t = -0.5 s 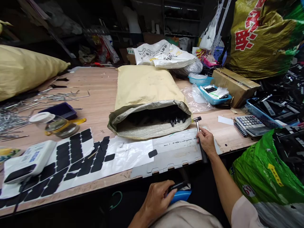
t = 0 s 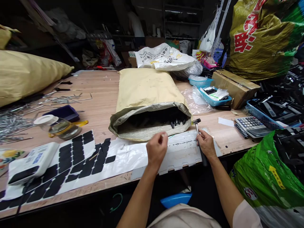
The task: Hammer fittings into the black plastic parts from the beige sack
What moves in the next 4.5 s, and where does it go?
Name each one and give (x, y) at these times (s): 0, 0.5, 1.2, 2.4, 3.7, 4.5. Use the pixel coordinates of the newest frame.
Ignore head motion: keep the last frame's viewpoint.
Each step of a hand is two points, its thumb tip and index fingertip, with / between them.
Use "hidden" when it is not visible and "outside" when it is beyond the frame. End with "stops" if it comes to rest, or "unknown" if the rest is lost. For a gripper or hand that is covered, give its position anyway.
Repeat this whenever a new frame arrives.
small hammer with black handle: (200, 140) (199, 140) (199, 139) (182, 150) (196, 142) (197, 142)
black plastic part: hidden hidden (164, 139) (167, 142) (181, 186) hidden
left hand: (166, 136)/(166, 134) (149, 124)/(150, 124) (165, 140)/(165, 136) (169, 143)/(170, 140) (181, 190)/(184, 184) (170, 128)/(169, 127)
right hand: (197, 134)/(195, 130) (197, 134)/(195, 129) (197, 134)/(195, 129) (183, 153)/(178, 143) (193, 137)/(191, 132) (194, 136)/(191, 131)

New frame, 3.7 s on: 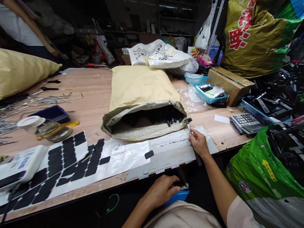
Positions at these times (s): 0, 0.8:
left hand: (178, 188)/(181, 182) (167, 127)/(166, 126)

